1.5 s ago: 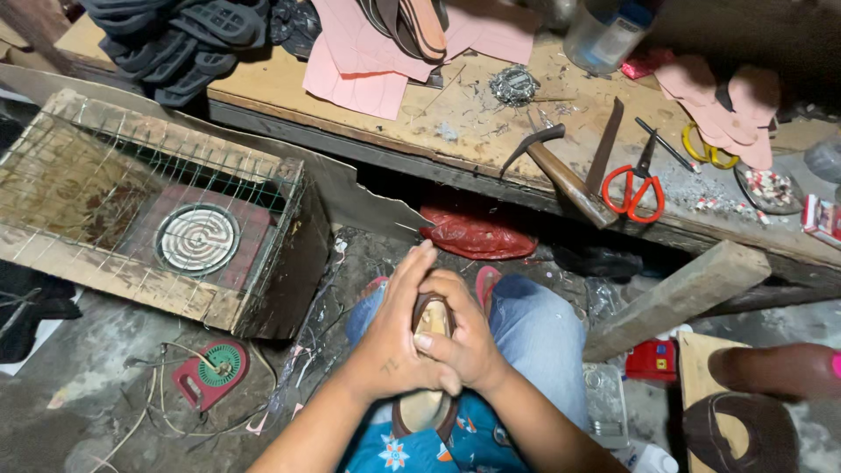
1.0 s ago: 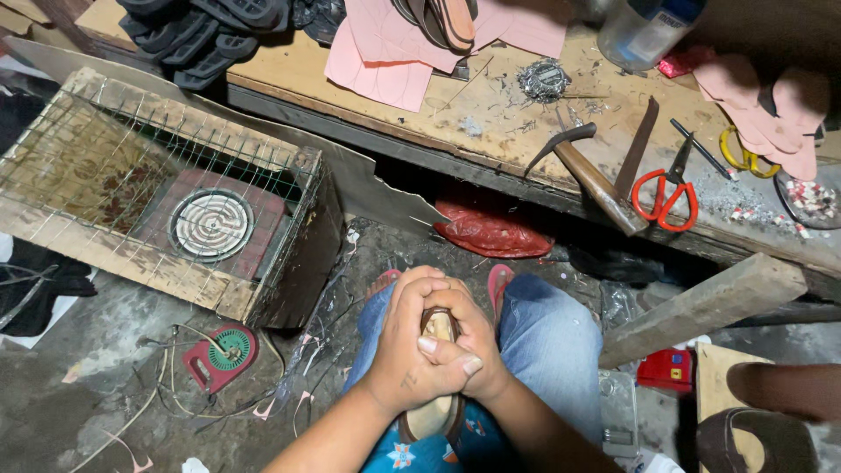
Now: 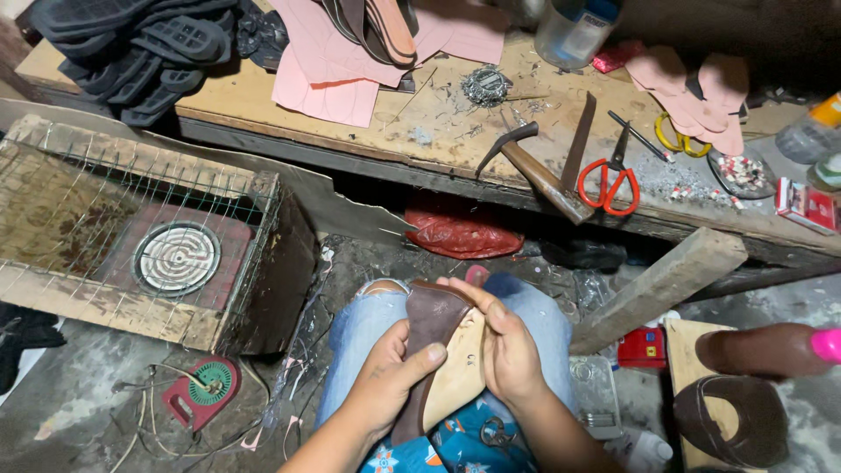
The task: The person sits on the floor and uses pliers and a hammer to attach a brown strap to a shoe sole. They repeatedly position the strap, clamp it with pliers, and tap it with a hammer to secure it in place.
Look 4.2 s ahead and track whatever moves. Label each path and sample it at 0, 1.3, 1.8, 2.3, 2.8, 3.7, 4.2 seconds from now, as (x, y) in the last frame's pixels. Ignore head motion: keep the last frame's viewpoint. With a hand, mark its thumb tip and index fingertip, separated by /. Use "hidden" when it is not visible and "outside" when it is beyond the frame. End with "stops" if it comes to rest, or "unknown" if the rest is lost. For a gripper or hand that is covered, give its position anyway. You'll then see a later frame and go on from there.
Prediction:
brown shoe on wooden last: (439, 357) (401, 360) (417, 334) (404, 342) (415, 390) (400, 356) (391, 344)
left hand: (440, 349)/(446, 329) (381, 357)/(387, 292) (443, 378)/(392, 292) (418, 385)/(377, 309) (406, 369)/(398, 306) (422, 402)/(382, 291) (383, 387)/(416, 351)
right hand: (489, 305)/(448, 279) (454, 326)/(439, 317) (476, 275)/(418, 279) (430, 262)/(408, 301) (483, 301)/(426, 296) (410, 326)/(419, 299) (421, 297)/(409, 290)

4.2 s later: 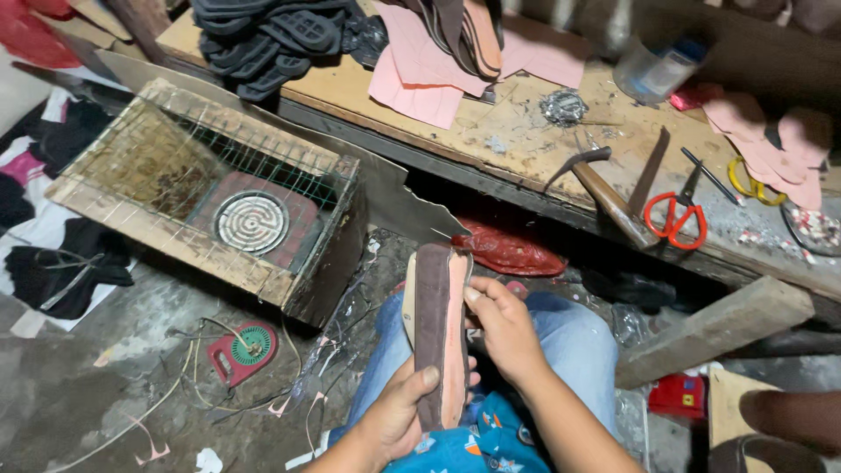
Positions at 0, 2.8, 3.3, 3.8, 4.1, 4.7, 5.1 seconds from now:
brown shoe on wooden last: (436, 335) (237, 241) (189, 354) (367, 283) (468, 265) (426, 258) (440, 239)
gray-handled pliers: hidden hidden hidden (505, 368) (501, 315) (469, 345) (459, 317)
left hand: (428, 371)/(457, 347) (249, 270)/(212, 267) (216, 352)/(206, 340) (364, 336)/(382, 278) (445, 331)/(472, 256) (433, 179)/(438, 196) (451, 190)/(455, 209)

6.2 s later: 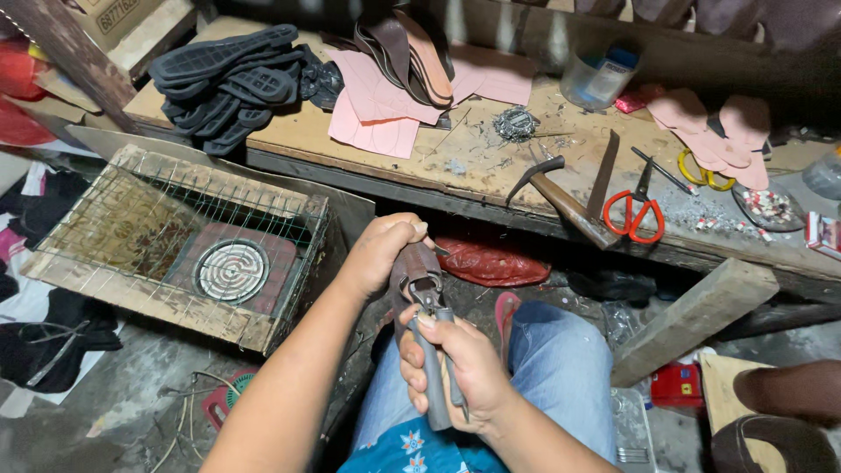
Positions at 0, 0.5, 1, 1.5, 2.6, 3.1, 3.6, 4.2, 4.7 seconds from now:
brown shoe on wooden last: (415, 279) (415, 276) (418, 269) (419, 282) (409, 302) (418, 309) (433, 395) (420, 319) (429, 330)
gray-handled pliers: (435, 348) (430, 347) (438, 335) (445, 339) (494, 258) (487, 179) (491, 396) (460, 382) (467, 376)
left hand: (418, 226)/(420, 246) (418, 226)/(421, 248) (421, 222)/(423, 244) (428, 232)/(423, 254) (407, 244)/(409, 263) (437, 293)/(427, 262) outside/(441, 332) (426, 300)/(413, 291) (436, 311)/(418, 298)
right hand: (428, 314)/(402, 315) (432, 320)/(392, 313) (443, 304)/(402, 306) (446, 312)/(409, 308) (472, 232)/(474, 238) (478, 171)/(473, 160) (464, 433)/(463, 373) (456, 416)/(457, 359) (455, 394)/(463, 359)

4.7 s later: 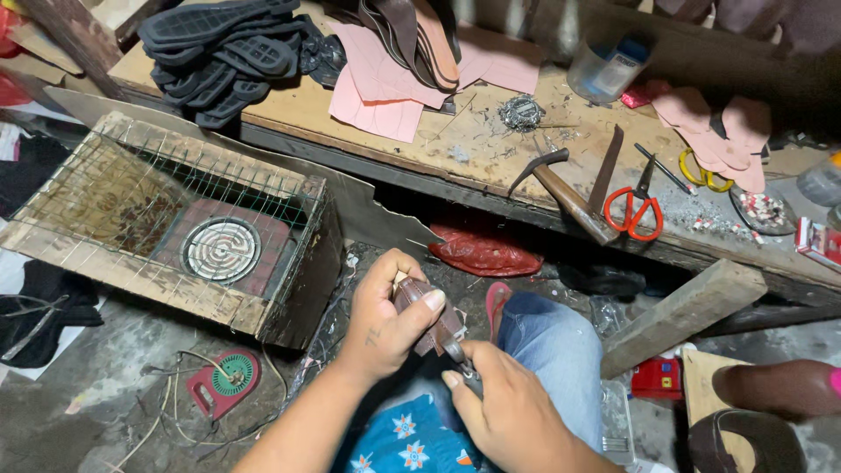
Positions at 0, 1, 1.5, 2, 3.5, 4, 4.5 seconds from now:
brown shoe on wooden last: (428, 319) (425, 306) (449, 318) (409, 294) (398, 305) (395, 309) (389, 308)
gray-handled pliers: (463, 365) (460, 352) (482, 362) (435, 314) (422, 313) (416, 319) (408, 322)
left hand: (436, 300)/(418, 287) (436, 286)/(415, 277) (463, 305)/(438, 284) (397, 264)/(399, 241) (392, 294)/(400, 263) (389, 297)/(392, 276) (380, 298)/(384, 278)
right hand: (450, 383)/(459, 349) (463, 369)/(470, 337) (481, 380)/(491, 356) (438, 342)/(451, 310) (428, 331)/(433, 307) (420, 337)/(435, 321) (408, 337)/(427, 321)

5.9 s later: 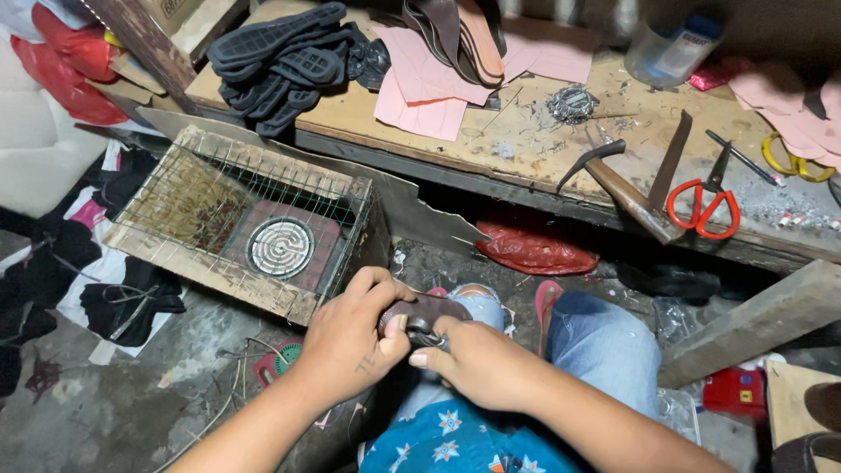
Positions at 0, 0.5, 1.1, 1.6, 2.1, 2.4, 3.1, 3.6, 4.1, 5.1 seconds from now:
brown shoe on wooden last: (420, 317) (417, 318) (410, 319) (408, 327) (503, 327) (509, 333) (512, 332) (520, 336) (524, 331) (534, 332)
gray-handled pliers: (428, 339) (417, 347) (406, 349) (401, 364) (475, 364) (482, 372) (492, 391) (578, 456) stops
wooden-handled hammer: (623, 193) (623, 193) (623, 193) (623, 193) (623, 193) (623, 193) (623, 193) (623, 193) (613, 182) (515, 346)
left hand: (399, 324)/(406, 299) (391, 329)/(396, 302) (381, 331)/(377, 301) (377, 342)/(369, 307) (454, 341)/(457, 311) (452, 350)/(459, 317) (462, 346)/(458, 314) (473, 333)/(471, 315) (481, 362)/(475, 297) (489, 361)/(487, 302)
right hand: (419, 360)/(445, 352) (404, 365)/(428, 357) (391, 371)/(412, 365) (385, 379)/(398, 382) (486, 393)/(489, 369) (495, 397)/(497, 378) (510, 413)/(511, 397) (584, 415)/(581, 364) (606, 204)/(634, 179) (529, 374)/(543, 357)

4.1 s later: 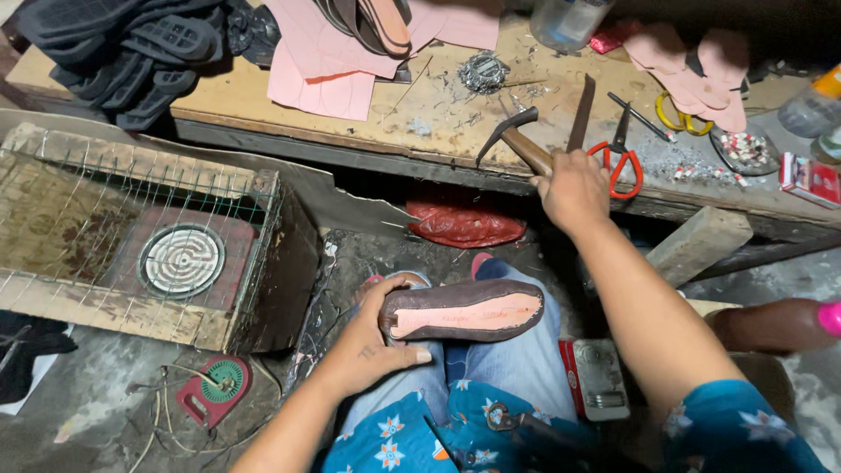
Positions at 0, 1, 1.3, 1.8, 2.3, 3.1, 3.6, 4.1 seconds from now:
brown shoe on wooden last: (461, 313) (471, 310) (470, 310) (448, 318) (408, 357) (432, 351) (466, 334) (482, 348)
gray-handled pliers: (528, 426) (528, 426) (528, 426) (528, 426) (528, 426) (528, 426) (512, 432) (587, 385)
wooden-handled hammer: (530, 151) (454, 329) (475, 353) (513, 181) (512, 159) stops
left hand: (422, 351)/(408, 285) (431, 347)/(422, 288) (429, 343)/(422, 291) (412, 342)/(410, 280) (368, 296)/(394, 269) (439, 301)/(438, 274) (492, 297)/(494, 260) (511, 294)/(518, 277)
right hand: (526, 173)/(549, 146) (471, 355)/(482, 334) (467, 366)/(474, 343) (514, 207)/(528, 168) (471, 202)/(480, 173) (470, 307)/(473, 286) (496, 444)/(510, 396) (554, 385)/(555, 350)

